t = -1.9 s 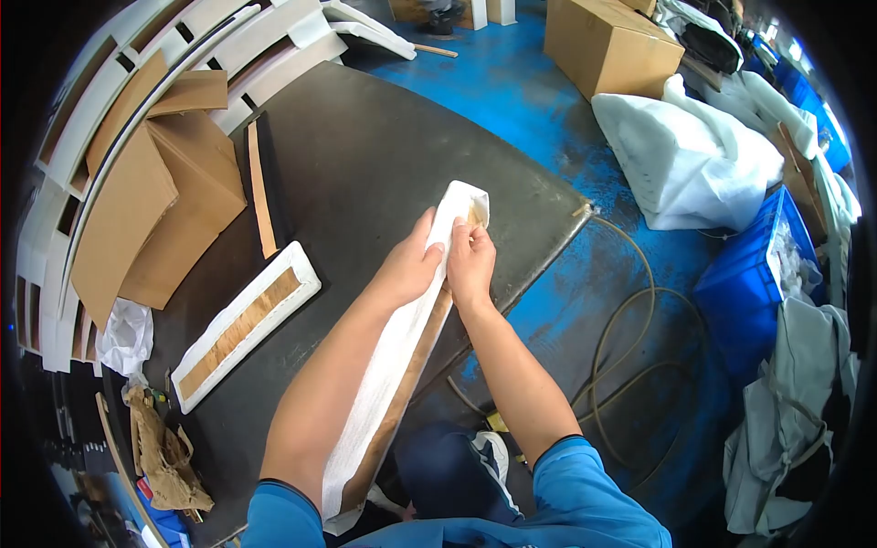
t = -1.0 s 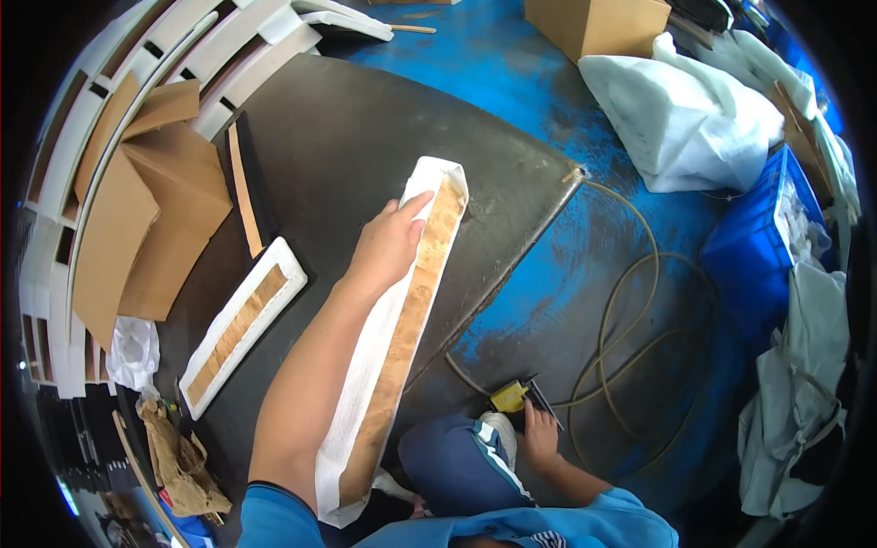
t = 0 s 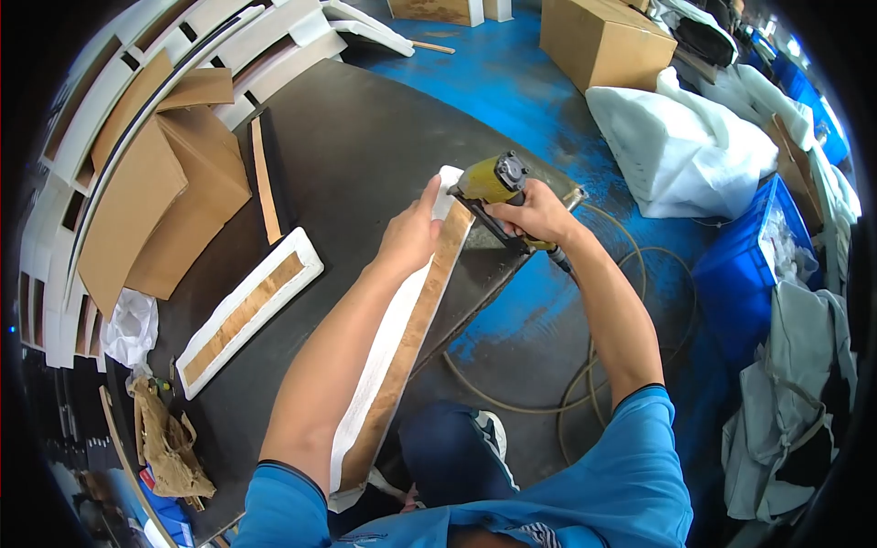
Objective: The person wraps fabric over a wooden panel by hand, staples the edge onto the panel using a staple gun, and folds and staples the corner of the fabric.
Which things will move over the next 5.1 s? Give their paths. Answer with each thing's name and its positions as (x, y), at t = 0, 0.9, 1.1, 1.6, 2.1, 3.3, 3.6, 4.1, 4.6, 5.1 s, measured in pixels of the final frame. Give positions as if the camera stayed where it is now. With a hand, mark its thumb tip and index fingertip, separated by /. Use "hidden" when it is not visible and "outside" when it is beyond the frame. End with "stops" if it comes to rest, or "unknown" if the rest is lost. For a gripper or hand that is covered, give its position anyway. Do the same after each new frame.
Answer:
long wooden panel wrapped in white fabric: (404, 329) (406, 330) (405, 329) (406, 329) (406, 332) (388, 344) (389, 347) (387, 344) (385, 335) (396, 315)
yellow pneumatic staple gun: (500, 195) (483, 236) (489, 241) (489, 247) (472, 257) (448, 331) (441, 339) (425, 376) (437, 347) (449, 331)
left hand: (437, 225)/(433, 179) (441, 240)/(433, 178) (416, 270)/(403, 226) (403, 294)/(394, 266) (400, 302)/(388, 277) (377, 345)/(368, 306) (378, 356)/(364, 308) (376, 371)/(359, 311) (367, 371)/(363, 341) (370, 344)/(361, 308)
right hand: (489, 212)/(488, 206) (478, 258)/(476, 252) (479, 261)/(478, 254) (483, 267)/(484, 259) (468, 279)/(469, 272) (443, 350)/(447, 343) (438, 359)/(437, 350) (421, 400)/(418, 379) (435, 364)/(436, 355) (444, 351)/(449, 345)

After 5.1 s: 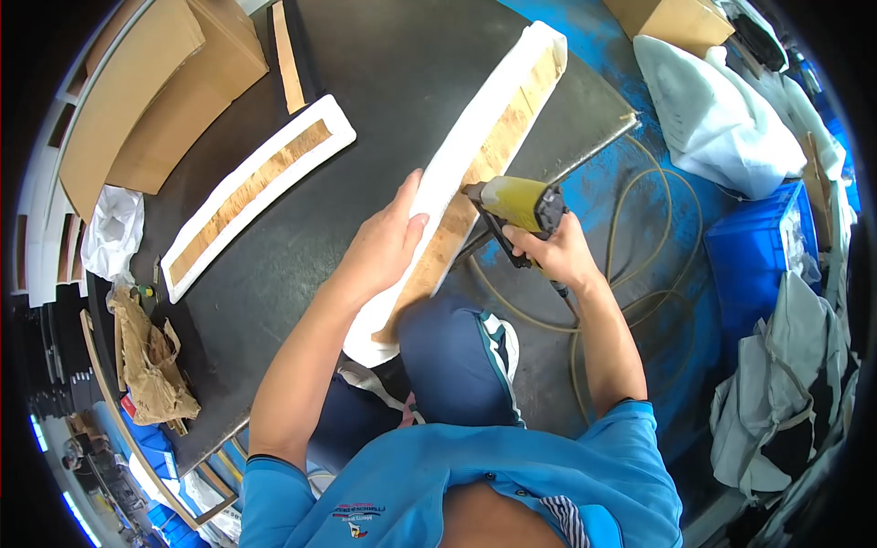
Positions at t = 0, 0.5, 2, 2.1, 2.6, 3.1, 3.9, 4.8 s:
long wooden panel wrapped in white fabric: (456, 185) (458, 184) (475, 180) (473, 177) (474, 177) (471, 180) (462, 190) (462, 195)
yellow pneumatic staple gun: (521, 210) (518, 209) (499, 245) (498, 243) (476, 274) (475, 269) (451, 303) (430, 329)
left hand: (423, 215)/(412, 174) (432, 228)/(421, 174) (430, 241)/(425, 190) (426, 239)/(421, 187) (420, 254)/(421, 186) (398, 269)/(390, 234) (386, 293)/(386, 246) (381, 295)/(382, 249)
right hand: (509, 232)/(510, 228) (506, 232)/(507, 229) (496, 267)/(497, 248) (492, 266)/(492, 244) (474, 299)/(472, 276) (471, 290)/(474, 270) (458, 328)/(452, 289) (454, 347)/(432, 294)

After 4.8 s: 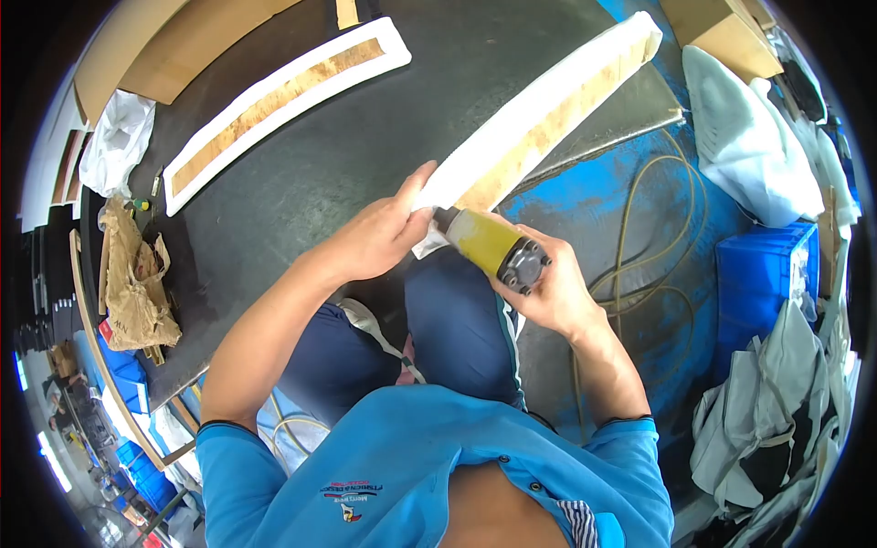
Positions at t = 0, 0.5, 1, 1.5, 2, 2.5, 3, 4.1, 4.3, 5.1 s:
long wooden panel wrapped in white fabric: (532, 129) (534, 125) (563, 112) (578, 93) outside (329, 208) (393, 183) (430, 178) (424, 186) (529, 145)
yellow pneumatic staple gun: (496, 248) (519, 241) (575, 282) (568, 293) stops
left hand: (424, 215)/(432, 168) (412, 231)/(429, 173) (485, 172)/(488, 129) (512, 121)/(518, 89) (257, 128)/(279, 49) (214, 259)/(183, 229) (383, 185)/(375, 175) (542, 125)/(543, 97) (520, 130)/(533, 104) (518, 156)/(551, 109)
right hand: (497, 283)/(486, 220) (507, 278)/(506, 221) (566, 301)/(582, 280) (592, 149)/(569, 141) (467, 16)/outside (353, 202)/(341, 184) (510, 136)/(514, 116) (517, 146)/(516, 134) (512, 142)/(516, 122) (560, 152)/(566, 142)

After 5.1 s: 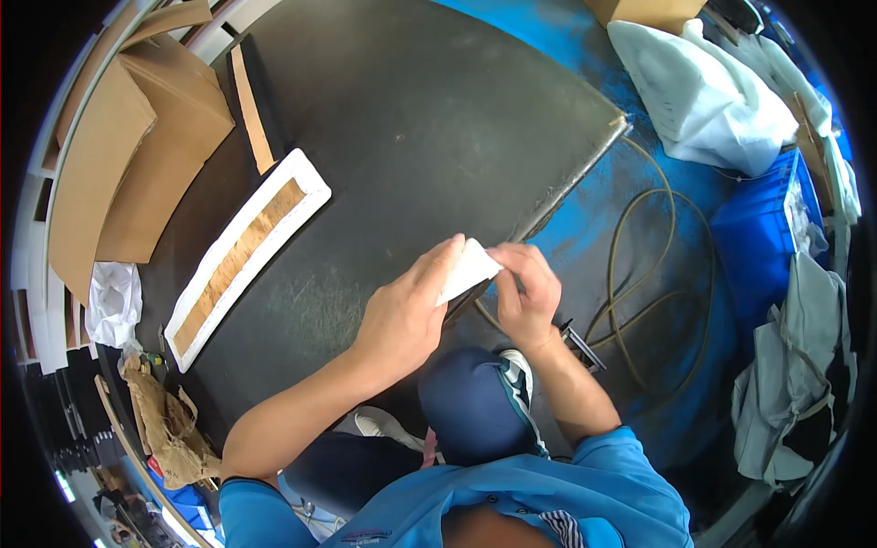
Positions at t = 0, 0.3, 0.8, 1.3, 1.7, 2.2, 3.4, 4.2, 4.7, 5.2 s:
long wooden panel wrapped in white fabric: (449, 281) (460, 282) (451, 275) (434, 283) (436, 282) (386, 330) (388, 324) (366, 343) (362, 348) (362, 350)
yellow pneumatic staple gun: (575, 347) (575, 347) (575, 347) (575, 347) (575, 347) (575, 347) (575, 347) (570, 262) (509, 273) (507, 272)
left hand: (442, 298)/(458, 237) (442, 300)/(450, 245) (437, 290)/(445, 238) (423, 292)/(429, 264) (430, 304)/(429, 303) (451, 224)/(468, 237) (442, 237)/(437, 224) (443, 236)/(432, 224) (440, 239)/(435, 222) (439, 243)/(435, 219)
right hand: (489, 265)/(490, 257) (486, 259)/(472, 276) (481, 253)/(465, 274) (475, 257)/(454, 263) (485, 248)/(465, 261) (470, 230)/(438, 252) (547, 295)/(548, 286) (570, 296)/(558, 247) (543, 272)/(485, 238) (542, 281)/(487, 243)

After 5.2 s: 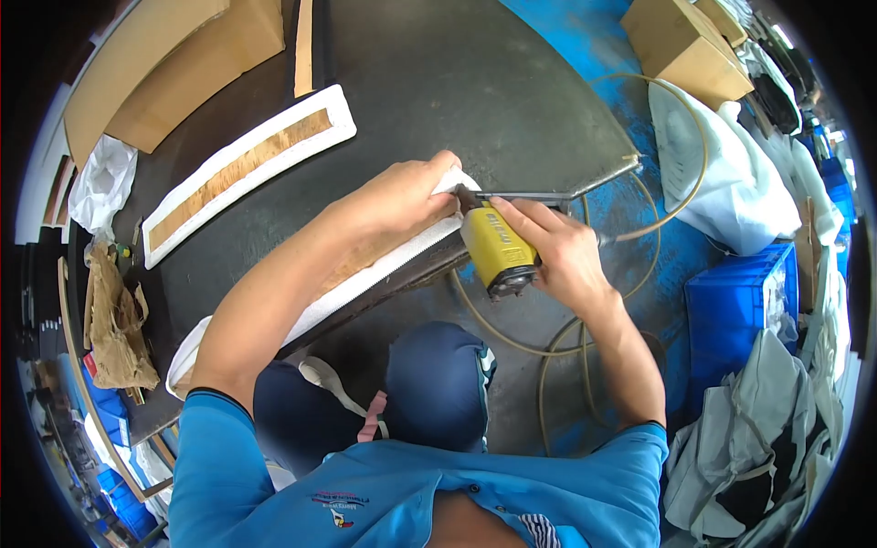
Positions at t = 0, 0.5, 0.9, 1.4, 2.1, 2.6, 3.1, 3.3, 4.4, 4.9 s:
long wooden panel wrapped in white fabric: (343, 277) (346, 280) (323, 266) (312, 243) (261, 271) (221, 307) (206, 313) (212, 309) (208, 318) (227, 303)
yellow pneumatic staple gun: (503, 240) (536, 312) (523, 344) hidden hidden hidden hidden hidden hidden hidden
left hand: (448, 198)/(451, 177) (443, 211)/(444, 180) (267, 303)/(258, 291) (300, 236)/(295, 219) (223, 328)/(219, 330) (202, 348)/(187, 332) (203, 369)/(200, 377) (211, 366)/(207, 370) (208, 368)/(197, 359) (221, 358)/(208, 328)
right hand: (530, 260)/(496, 203) (530, 330)/(547, 301) (523, 341)/(534, 330) (368, 286)/(387, 291) (271, 274)/(252, 237) (225, 309)/(222, 288) (210, 345)/(200, 337) (215, 346)/(197, 338) (208, 349)/(192, 350) (198, 347)/(215, 362)

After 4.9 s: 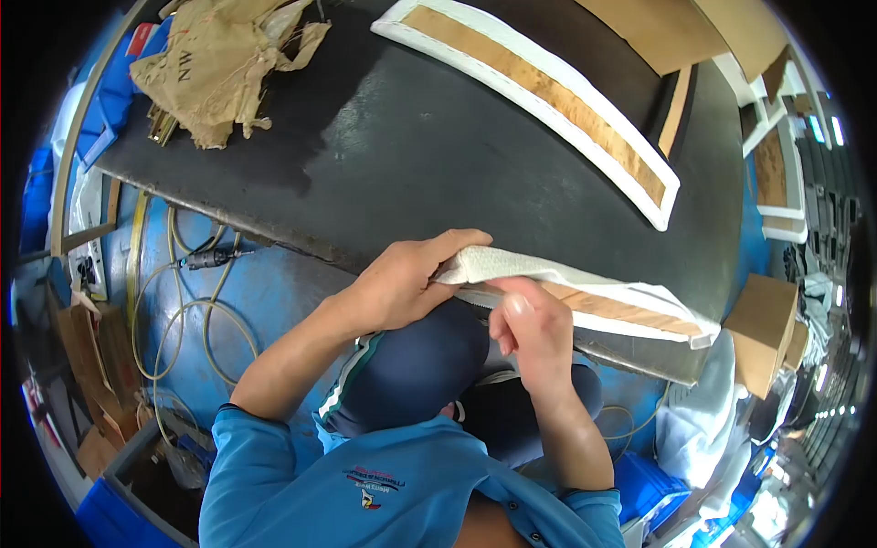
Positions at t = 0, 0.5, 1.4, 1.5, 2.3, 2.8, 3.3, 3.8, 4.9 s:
long wooden panel wrapped in white fabric: (589, 299) (581, 287) (581, 302) (579, 301) (552, 285) (479, 282) (469, 280) (471, 277) (555, 289)
left hand: (457, 286)/(481, 243) (465, 272)/(481, 234) (469, 275)/(487, 233) (470, 275)/(493, 231) (458, 269)/(480, 237) (389, 253)/(403, 257) (405, 239)/(423, 238) (388, 249)/(408, 260) (391, 242)/(403, 251)
right hand: (503, 288)/(485, 310) (454, 288)/(460, 319) (478, 246)/(473, 292) (483, 244)/(474, 283) (522, 300)/(534, 256) (468, 290)/(462, 243) (461, 285)/(458, 247) (458, 278)/(456, 255) (445, 264)/(431, 248)

